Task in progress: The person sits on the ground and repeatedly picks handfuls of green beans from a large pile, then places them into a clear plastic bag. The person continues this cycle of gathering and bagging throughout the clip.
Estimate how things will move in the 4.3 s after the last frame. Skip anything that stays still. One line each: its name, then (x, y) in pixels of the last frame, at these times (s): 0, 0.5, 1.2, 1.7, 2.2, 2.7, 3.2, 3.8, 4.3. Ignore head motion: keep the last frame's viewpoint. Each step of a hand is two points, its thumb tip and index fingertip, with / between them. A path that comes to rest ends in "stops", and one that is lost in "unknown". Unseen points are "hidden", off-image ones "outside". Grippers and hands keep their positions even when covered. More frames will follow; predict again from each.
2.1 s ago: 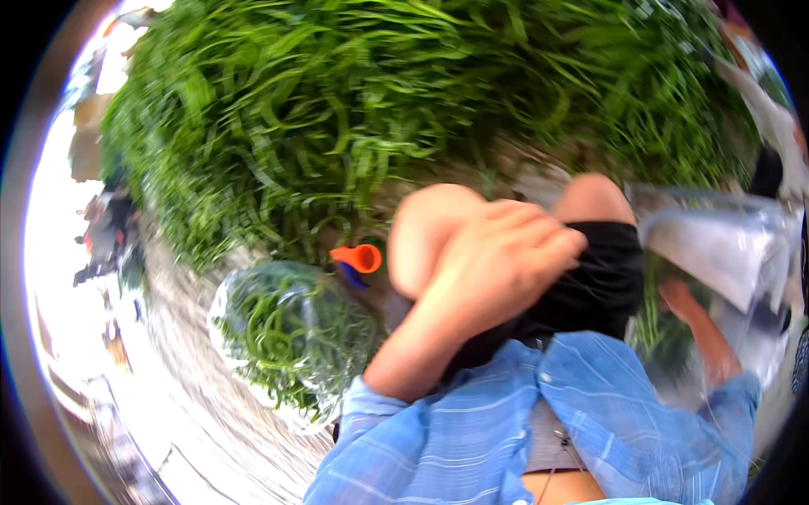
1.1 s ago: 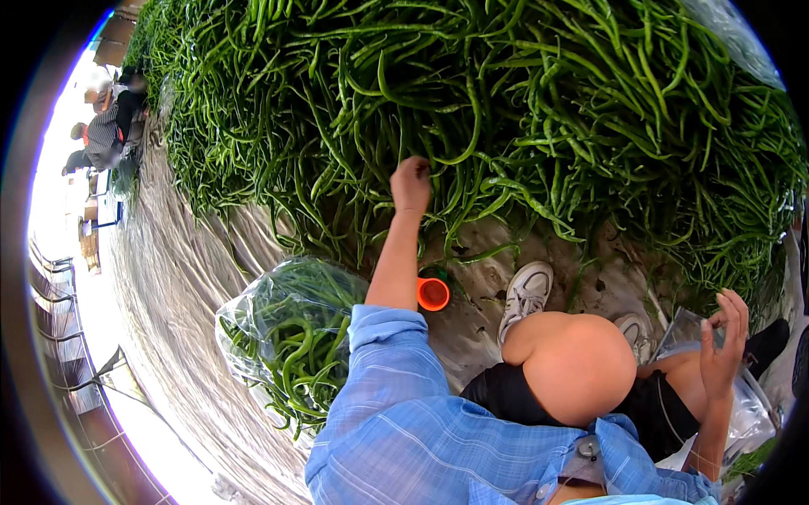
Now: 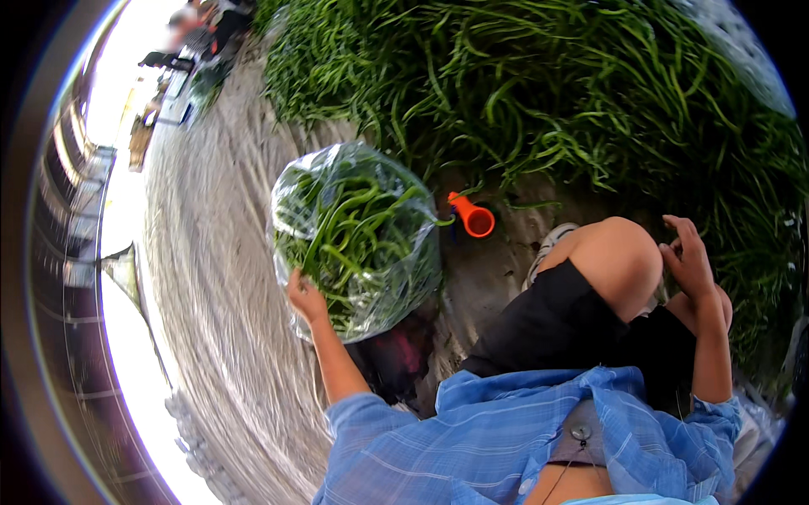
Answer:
thick curved green pepper: hidden hidden hidden hidden (636, 104) (630, 152) stops
left hand: (303, 280)/(297, 268) (501, 123)/(498, 117) (468, 120)/(452, 109) (532, 120)/(540, 109) (532, 70)/(536, 68) (546, 120)/(549, 110) (499, 135)/(492, 130) (507, 114)/(497, 115) (516, 117)/(477, 99)
right hand: (667, 250)/(666, 218) (701, 293)/(707, 259) (691, 270)/(693, 241) (690, 280)/(691, 246) (690, 285)/(689, 255) (692, 288)/(692, 254) (692, 295)/(694, 265) (691, 293)/(691, 262) (689, 301)/(692, 266)

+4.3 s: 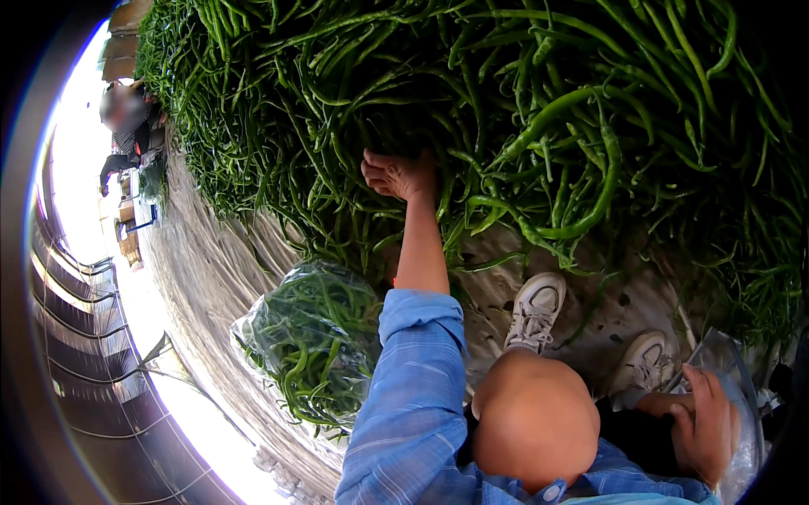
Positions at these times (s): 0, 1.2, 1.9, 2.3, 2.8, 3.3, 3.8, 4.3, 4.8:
bunch of long green peppers: (394, 149) (352, 162) (300, 91) outside outside (526, 485) outside outside (616, 494)
pair of green peppers, one straight and one curled: hidden (358, 80) outside hidden outside (699, 501) (733, 364) (708, 305) hidden
left hand: (427, 151)/(366, 156) (332, 135)/(327, 118) (232, 61)/outside unknown
right hand: (677, 419)/(691, 374) (681, 443)/(702, 402) (664, 470)/(690, 447) unknown

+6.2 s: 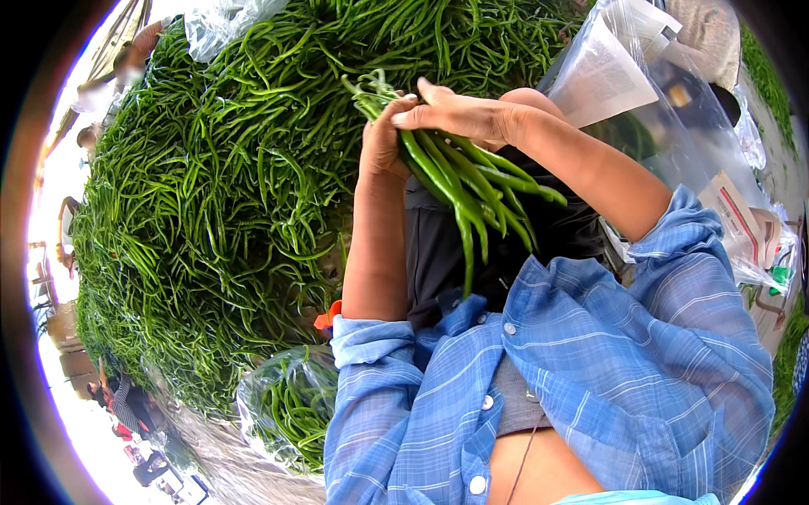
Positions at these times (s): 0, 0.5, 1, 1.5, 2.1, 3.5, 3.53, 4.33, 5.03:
bunch of long green peppers: (442, 158) (485, 96) (450, 66) (487, 106) (519, 172) (688, 206) (732, 217) (648, 107) (648, 172)
left hand: (401, 97)/(415, 97) (432, 15)/(446, 33) outside (564, 190)/(590, 200) (582, 253)/(591, 242) (713, 103)/(710, 58) (716, 103)/(711, 61) (711, 271)/(715, 264) (705, 274)/(719, 270)
right hand: (401, 130)/(414, 101) (469, 97)/(439, 63) (445, 96)/outside (508, 94)/(455, 111) (571, 151)/(531, 190) (679, 305)/(698, 244) (705, 306)/(723, 247) (677, 158)/(680, 127) (667, 222)/(671, 194)

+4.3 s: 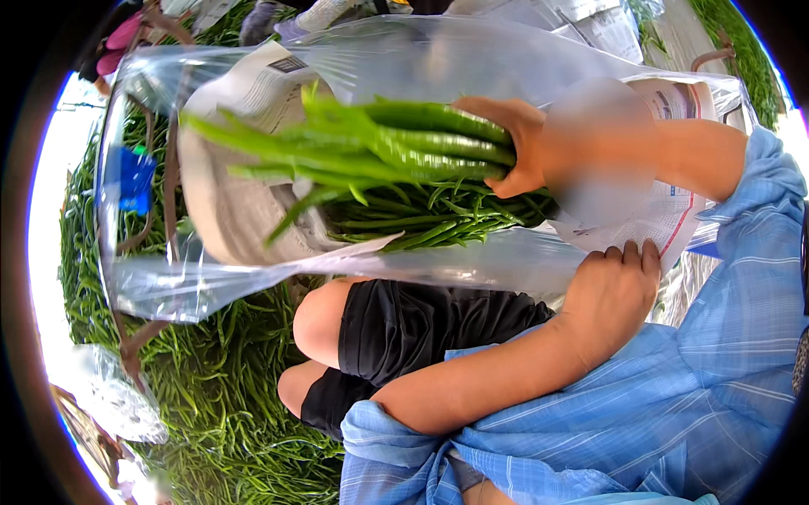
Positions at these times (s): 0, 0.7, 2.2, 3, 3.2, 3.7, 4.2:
bunch of long green peppers: (392, 145) (473, 159) (478, 214) hidden hidden hidden hidden
slender green pepper: hidden hidden hidden hidden hidden (577, 99) (523, 143)
left hand: (634, 278)/(636, 256) (627, 293)/(645, 252) (637, 298)/(643, 269) (626, 298)/(637, 272) (628, 296)/(632, 277) (620, 299)/(645, 246) (548, 176)/(531, 149)
right hand: (488, 183)/(451, 129) (542, 192)/(518, 156) (522, 251)/(510, 221) (495, 170)/(496, 163) (491, 169)/(495, 157) (477, 136)/(476, 140) (478, 98)/(485, 113)

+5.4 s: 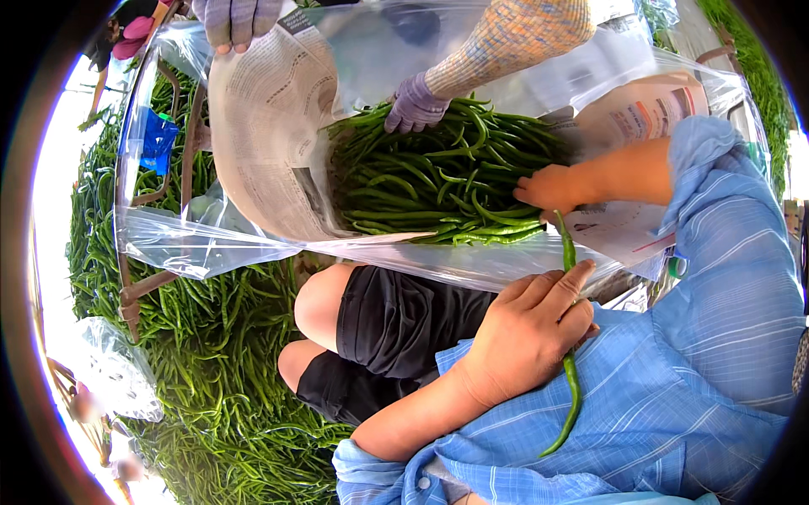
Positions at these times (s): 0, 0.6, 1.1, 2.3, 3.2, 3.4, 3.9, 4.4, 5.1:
slender green pepper: (569, 335) (405, 372) (386, 498) (377, 492) (371, 493) (371, 493) (362, 491) outside outside
thick tapered green pepper: hidden hidden hidden hidden hidden hidden hidden outside (386, 500)
left hand: (587, 330)/(577, 311) (454, 336)/(484, 311) outside outside outside outside outside outside/(360, 498) outside
right hand: (549, 220)/(526, 196) (549, 227)/(537, 200) (526, 227)/(519, 188) (499, 190)/(501, 179) (529, 181)/(522, 172) (530, 183)/(524, 171) (522, 179)/(518, 168) outside (552, 176)/(541, 160)

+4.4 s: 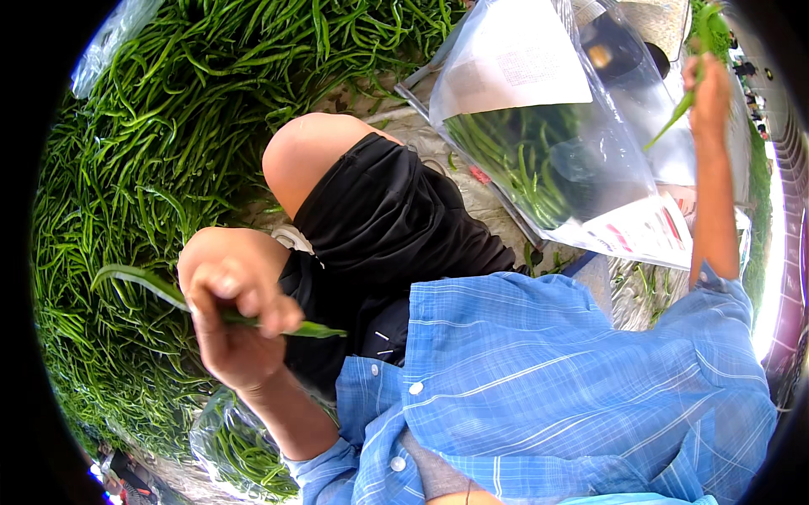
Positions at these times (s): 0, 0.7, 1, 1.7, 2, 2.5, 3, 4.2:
slender green pepper: (215, 311) (239, 343) (247, 322) (251, 313) (251, 314) (250, 316) (250, 312) hidden
thick tapered green pepper: (693, 82) (250, 331) (257, 309) (261, 299) (260, 300) (258, 302) (258, 299) hidden
left hand: (185, 292)/(229, 281) (162, 315)/(177, 300) (195, 295)/(211, 279) (202, 283)/(222, 260) unknown
right hand: (696, 55)/(683, 63) (583, 206)/(579, 195) (558, 222)/(556, 203) (549, 219)/(547, 203) (548, 218)/(545, 202) (538, 224)/(535, 208) (533, 217)/(530, 202) (580, 115)/(581, 107)

